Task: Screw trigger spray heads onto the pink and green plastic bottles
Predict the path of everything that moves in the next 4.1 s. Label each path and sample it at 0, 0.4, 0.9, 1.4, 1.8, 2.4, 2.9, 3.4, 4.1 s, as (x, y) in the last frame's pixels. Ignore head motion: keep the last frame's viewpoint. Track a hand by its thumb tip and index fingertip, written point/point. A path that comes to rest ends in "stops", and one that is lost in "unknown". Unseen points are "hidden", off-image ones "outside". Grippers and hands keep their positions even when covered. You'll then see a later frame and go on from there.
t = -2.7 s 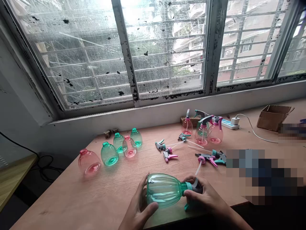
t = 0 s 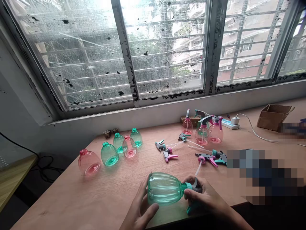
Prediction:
left hand: (155, 202)/(150, 174) (155, 202)/(149, 175) (154, 201)/(151, 175) (156, 202)/(149, 174) (156, 204)/(150, 176) (156, 205)/(149, 175) (155, 205)/(149, 175) (157, 211)/(148, 176) (150, 203)/(150, 176)

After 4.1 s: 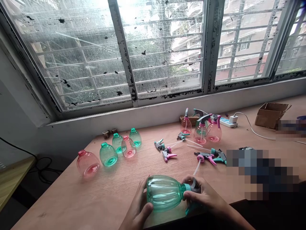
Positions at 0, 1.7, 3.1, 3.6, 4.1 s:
green plastic bottle: (165, 193) (151, 214) hidden (217, 138) (211, 137)
teal and grey spray head: (193, 190) (185, 204) hidden (226, 122) (219, 122)
left hand: (149, 203)/(149, 176) outside/(137, 192) (170, 229)/(171, 196) (170, 227)/(169, 196) (169, 226)/(170, 198)
right hand: (183, 194)/(183, 187) (180, 199)/(183, 208) unknown

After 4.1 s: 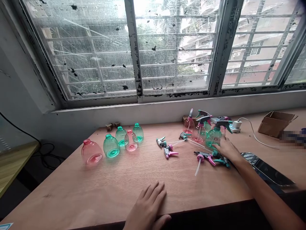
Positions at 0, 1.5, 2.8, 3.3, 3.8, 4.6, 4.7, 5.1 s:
pink plastic bottle: (131, 141) (147, 172) (154, 178) (162, 182) (164, 183) stops
pink and grey spray head: (205, 157) (197, 155) (211, 169) (192, 175) (191, 181) (194, 186) stops
left hand: (166, 218)/(169, 193) (152, 174)/(139, 153) (153, 189)/(147, 164) (160, 198)/(153, 168) (160, 200)/(156, 170) (161, 203)/(149, 167) (160, 200)/(149, 167) (161, 205)/(149, 166)
right hand: (212, 142)/(222, 132) (197, 166)/(190, 157) (213, 168)/(211, 159) (193, 172)/(188, 163) (186, 180)/(185, 177) (184, 188)/(185, 185) stops

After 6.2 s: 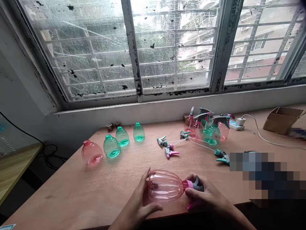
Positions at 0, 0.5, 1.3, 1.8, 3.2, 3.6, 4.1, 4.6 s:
left hand: (162, 208)/(151, 168) (162, 210)/(152, 168) (162, 205)/(150, 167) (161, 206)/(151, 167) (161, 208)/(153, 170) (158, 200)/(152, 169) (160, 204)/(151, 168) (159, 204)/(152, 168)

